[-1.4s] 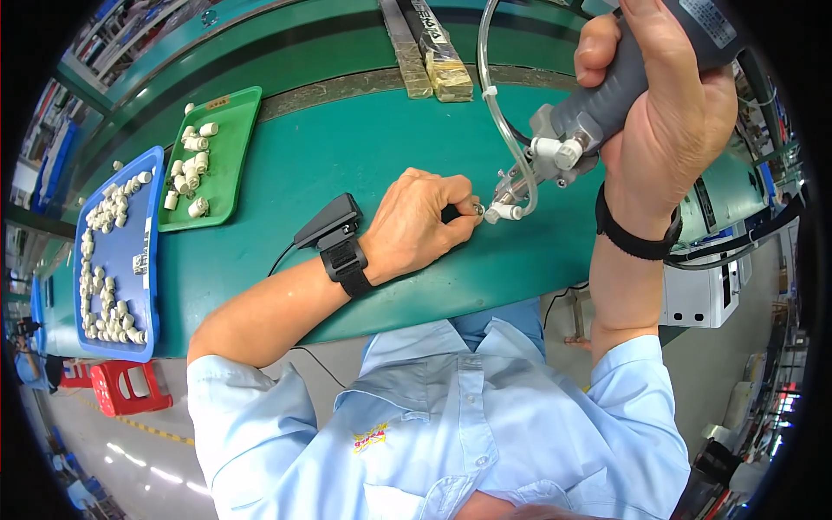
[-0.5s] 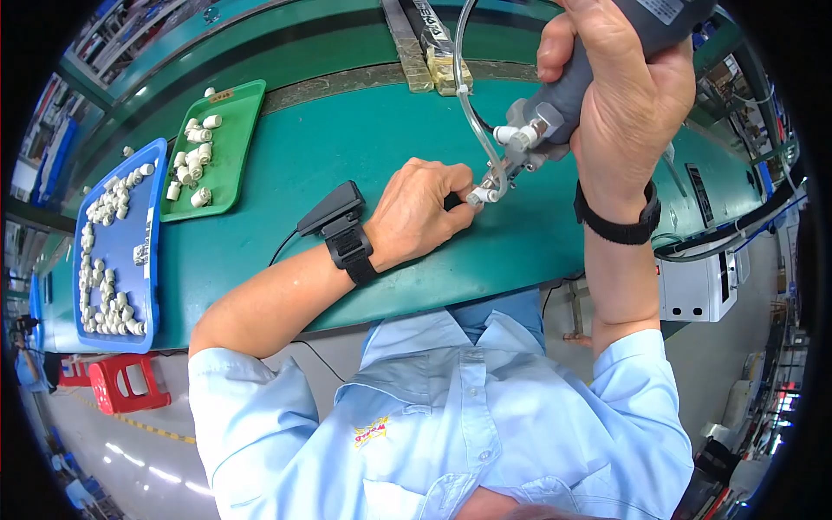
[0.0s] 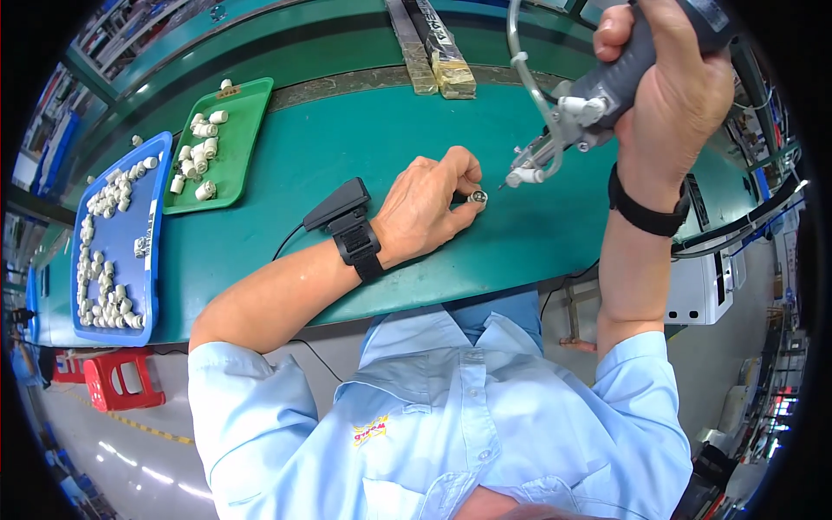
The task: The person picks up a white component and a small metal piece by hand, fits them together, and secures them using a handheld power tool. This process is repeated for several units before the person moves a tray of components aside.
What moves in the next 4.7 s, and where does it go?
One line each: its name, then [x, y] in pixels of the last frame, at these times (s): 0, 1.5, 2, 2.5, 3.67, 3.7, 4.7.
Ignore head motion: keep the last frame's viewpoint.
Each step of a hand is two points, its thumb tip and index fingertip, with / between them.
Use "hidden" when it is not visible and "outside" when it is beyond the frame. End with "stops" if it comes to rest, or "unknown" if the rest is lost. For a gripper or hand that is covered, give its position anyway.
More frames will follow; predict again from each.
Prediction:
gray power screwdriver: [618, 84] [571, 35] [496, 26] [532, 29] [570, 54] [566, 52] [565, 47]
left hand: [475, 206]/[469, 178] [430, 142]/[429, 131] [434, 146]/[433, 138] [453, 139]/[449, 117] [449, 116]/[452, 110] [451, 120]/[458, 114] [475, 142]/[472, 125]

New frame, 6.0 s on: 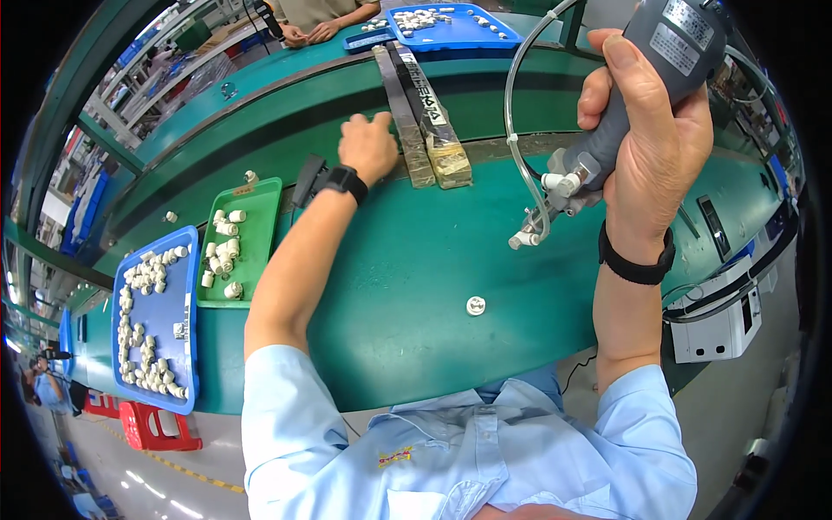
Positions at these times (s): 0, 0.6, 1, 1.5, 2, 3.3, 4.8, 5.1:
gray power screwdriver: [614, 133] [591, 180] [589, 200] [564, 210] [552, 222] [640, 166] [660, 173] [660, 173]
white ceramic socket: [476, 305] [476, 305] [476, 305] [476, 305] [476, 305] [457, 275] [402, 215] [402, 215]
white ceramic socket: [251, 177] [276, 156] [284, 150] [328, 233] stops
white ceramic socket: [170, 217] [170, 217] [170, 217] [170, 217] [170, 217] [170, 217] hidden [370, 186]
left hand: [388, 136]/[389, 123] [319, 129]/[309, 123] [286, 146]/[281, 139] [321, 241]/[325, 217] [468, 311]/[476, 278] [456, 281]/[453, 258] [260, 152]/[250, 147] [385, 193]/[374, 171]
right hand: [621, 40]/[605, 33] [611, 54]/[594, 73] [602, 70]/[580, 91] [583, 77]/[573, 85] [555, 92]/[558, 89] [669, 22]/[657, 38] unknown

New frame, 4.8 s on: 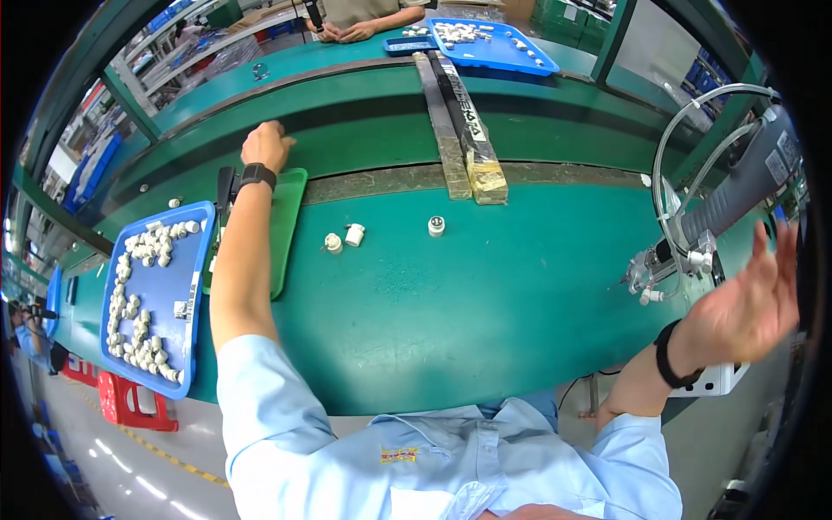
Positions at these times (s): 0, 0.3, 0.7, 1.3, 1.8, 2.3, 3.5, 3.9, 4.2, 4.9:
gray power screwdriver: [728, 201] [728, 201] [728, 201] [728, 201] [728, 201] [728, 201] [728, 201] [728, 201] [728, 201] [644, 225]
white ceramic socket: hidden [425, 195] [515, 317] [511, 328] [527, 338] [528, 346] [514, 358] [512, 335] [492, 312] [498, 311]
small metal piece: hidden hidden hidden [506, 326] [525, 334] [523, 338] hidden hidden hidden hidden
left hand: [285, 141]/[275, 135] [421, 202]/[414, 179] [493, 312]/[510, 291] [492, 333]/[502, 310] [509, 352]/[512, 331] [512, 359]/[514, 340] [512, 371]/[512, 347] [504, 352]/[502, 338] [494, 328]/[486, 318] [497, 321]/[483, 322]
right hand: [774, 266]/[794, 237] [563, 355]/[597, 327] [497, 337]/[506, 302] [511, 333]/[520, 311] [538, 327]/[536, 310] [528, 351]/[533, 338] [527, 361]/[527, 352] [547, 350]/[559, 333] [753, 219]/[757, 201] [672, 134]/[667, 111]

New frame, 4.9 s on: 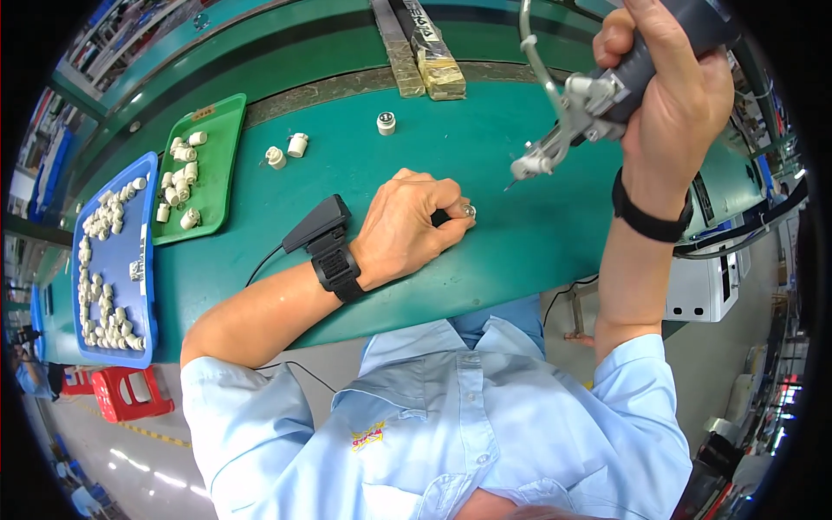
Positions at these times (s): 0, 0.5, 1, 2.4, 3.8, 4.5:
gray power screwdriver: [627, 81] [584, 97] [564, 108] [552, 99] [706, 94] [680, 92]
white ceramic socket: [465, 212] [462, 207] [456, 214] hidden [396, 132] [396, 132]
white ceramic socket: [172, 101] [172, 101] [172, 101] [172, 101] hidden [463, 154]
right hand: outside outside [530, 10]/outside outside [692, 58]/[700, 42] [504, 192]/[523, 160]

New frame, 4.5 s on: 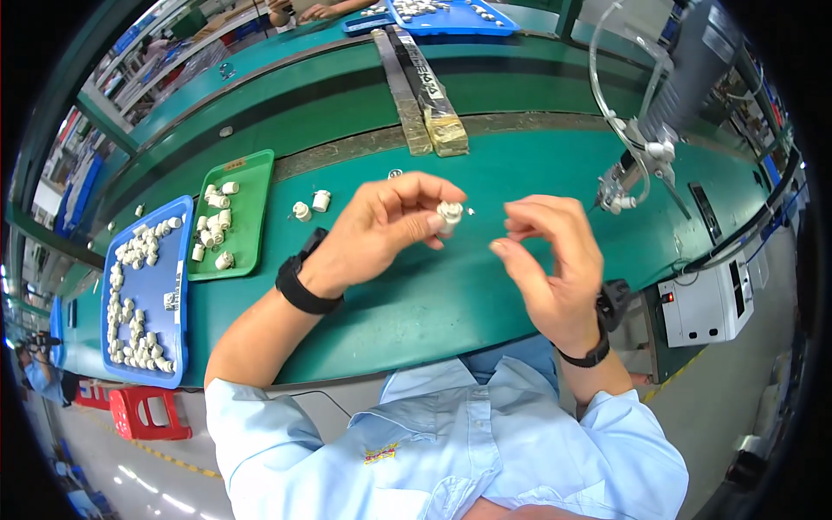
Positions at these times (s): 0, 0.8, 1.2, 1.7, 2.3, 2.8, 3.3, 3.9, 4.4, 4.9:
gray power screwdriver: [676, 104] [676, 104] [676, 104] [676, 104] [676, 104] [676, 104] [676, 104] [676, 104] [676, 104] [660, 117]
white ceramic socket: [449, 216] [489, 275] [483, 280] [478, 280] [485, 284] [488, 294] [481, 297] [480, 303] [485, 289] [456, 274]
small metal piece: [469, 211] [502, 275] [498, 275] [493, 275] [492, 278] [491, 282] hidden hidden hidden hidden
left hand: [449, 221]/[457, 192] [476, 297]/[480, 256] [474, 300]/[479, 253] [468, 298]/[484, 266] [482, 304]/[480, 279] [487, 315]/[482, 284] [485, 318]/[478, 283] [480, 320]/[479, 288] [477, 302]/[469, 291] [454, 283]/[451, 274]
right hand: [499, 241]/[511, 212] [505, 277]/[514, 272] [502, 279]/[509, 272] [500, 275]/[505, 270] [501, 281]/[507, 276] [499, 295]/[498, 284] [497, 297]/[494, 289] [496, 304]/[495, 299] [491, 296]/[497, 272] [708, 59]/[688, 37]

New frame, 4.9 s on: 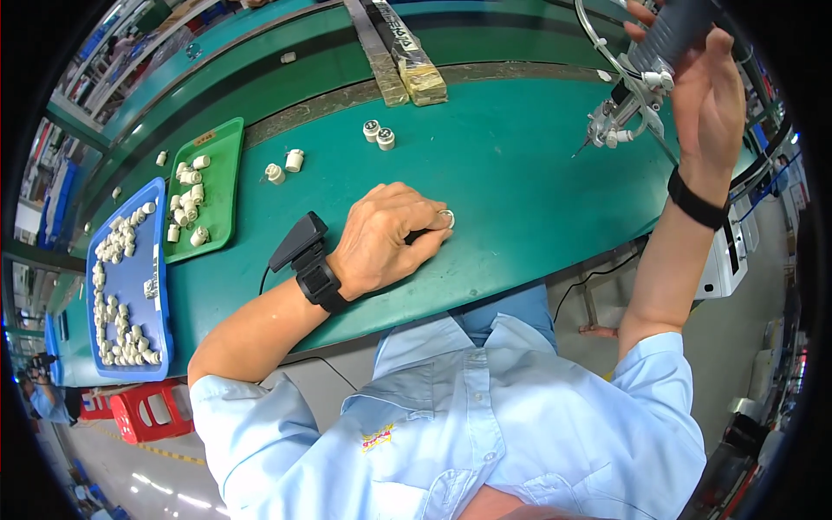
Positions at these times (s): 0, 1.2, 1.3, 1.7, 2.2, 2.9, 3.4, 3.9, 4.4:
gray power screwdriver: [657, 55] [532, 94] [527, 95] [527, 96] [521, 102] [528, 104] [522, 104] [542, 96] [517, 93]

